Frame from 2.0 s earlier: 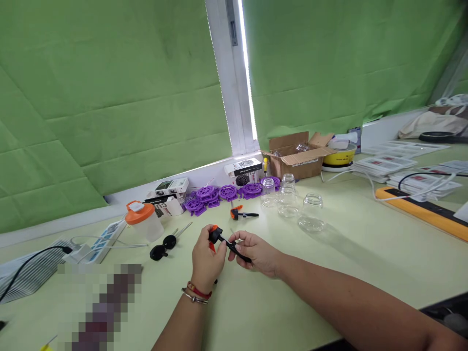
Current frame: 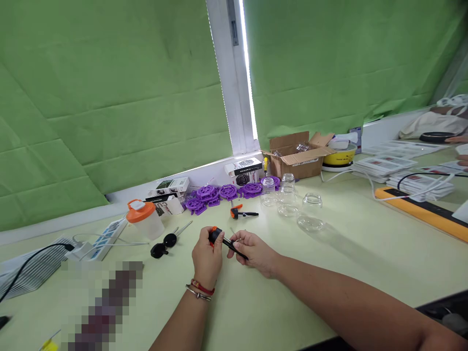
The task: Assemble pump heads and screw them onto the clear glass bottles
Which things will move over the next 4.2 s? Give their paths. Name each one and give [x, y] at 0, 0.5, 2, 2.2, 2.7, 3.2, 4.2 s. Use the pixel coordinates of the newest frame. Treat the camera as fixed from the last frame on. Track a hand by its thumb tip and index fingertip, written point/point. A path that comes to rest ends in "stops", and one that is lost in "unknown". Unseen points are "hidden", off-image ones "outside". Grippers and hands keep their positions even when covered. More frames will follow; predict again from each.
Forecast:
black and orange pump head assembly: [225, 242] [225, 242] [229, 239] [230, 239] [234, 242] [234, 243] [235, 248]
left hand: [220, 233]/[216, 232] [220, 233]/[215, 231] [237, 241]/[219, 222] [244, 250]/[221, 220] [249, 263]/[223, 219] [246, 257]/[226, 220] [247, 257]/[228, 222]

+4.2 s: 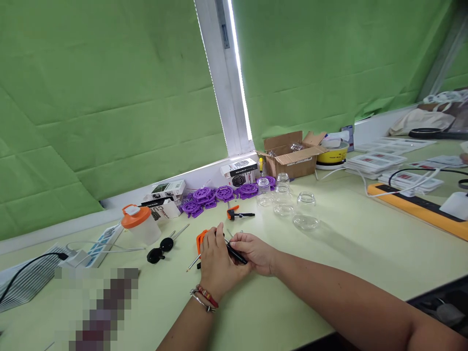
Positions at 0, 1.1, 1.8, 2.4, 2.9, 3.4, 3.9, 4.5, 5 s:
left hand: [244, 258]/[224, 224] [244, 258]/[227, 227] [243, 257]/[224, 227] [243, 260]/[222, 230] [244, 269]/[225, 233] [240, 275]/[225, 234] [238, 275]/[225, 235] [239, 276]/[226, 237] [241, 277]/[228, 238]
right hand: [230, 244]/[233, 244] [232, 244]/[234, 241] [250, 227]/[245, 225] [244, 232]/[240, 234] [244, 230]/[243, 234] [232, 251]/[232, 254] [235, 254]/[228, 258] [232, 257]/[229, 261] [231, 258]/[229, 261]

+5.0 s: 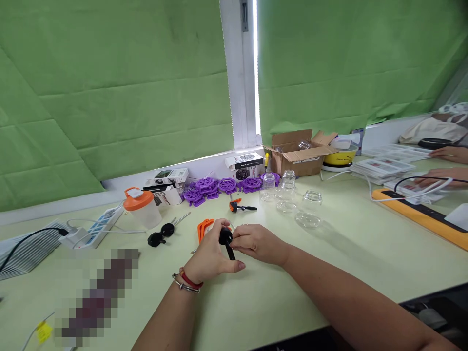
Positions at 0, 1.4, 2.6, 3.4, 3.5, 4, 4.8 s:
black and orange pump head assembly: [227, 242] [225, 241] [219, 234] [217, 234] [217, 233] [221, 233] [224, 234]
left hand: [244, 266]/[232, 228] [241, 265]/[230, 229] [237, 243]/[220, 228] [237, 243]/[220, 230] [236, 243]/[220, 230] [235, 244]/[221, 230] [237, 243]/[222, 220]
right hand: [234, 248]/[231, 250] [233, 248]/[231, 249] [264, 225]/[261, 222] [264, 226]/[262, 226] [257, 227]/[254, 226] [235, 242]/[234, 243] [235, 241]/[233, 245]

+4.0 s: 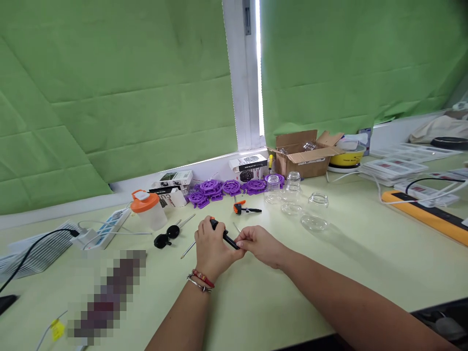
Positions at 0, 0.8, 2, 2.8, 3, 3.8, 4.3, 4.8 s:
black and orange pump head assembly: [225, 236] [229, 237] [236, 238] stops
left hand: [240, 247]/[226, 232] [242, 246]/[226, 223] stops
right hand: [240, 245]/[239, 246] [240, 244]/[237, 248] [236, 236]/[242, 233] [236, 234]/[239, 239] stops

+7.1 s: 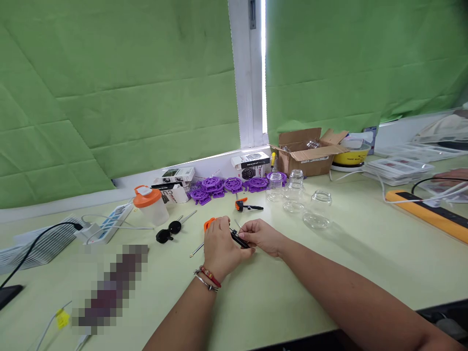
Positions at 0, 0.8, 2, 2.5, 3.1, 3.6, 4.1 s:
black and orange pump head assembly: [236, 237] [234, 238] [238, 227] stops
left hand: [248, 247]/[233, 224] [250, 253]/[233, 226] [256, 249]/[241, 226] [241, 233]/[238, 221] [233, 221]/[234, 230] stops
right hand: [238, 236]/[242, 239] [250, 231]/[249, 229] [246, 240]/[247, 243] [248, 239]/[247, 242] [250, 242]/[248, 244] [247, 241]/[247, 242] [248, 239]/[246, 241]

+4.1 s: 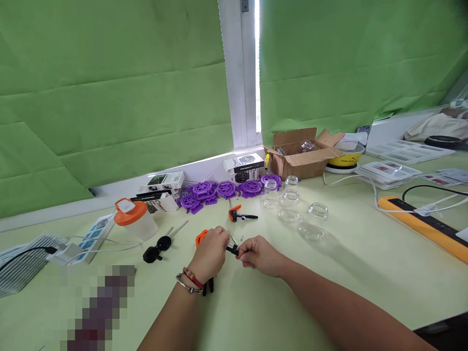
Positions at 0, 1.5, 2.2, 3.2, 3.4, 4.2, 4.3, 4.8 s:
black and orange pump head assembly: [230, 249] [233, 251] [234, 254] [238, 259] [233, 251] stops
left hand: [227, 240]/[228, 251] [248, 270]/[232, 230] [243, 265]/[229, 229] [242, 262]/[231, 229] [239, 261]/[227, 228] [241, 260]/[233, 231] [241, 260]/[234, 231] [241, 256]/[235, 231]

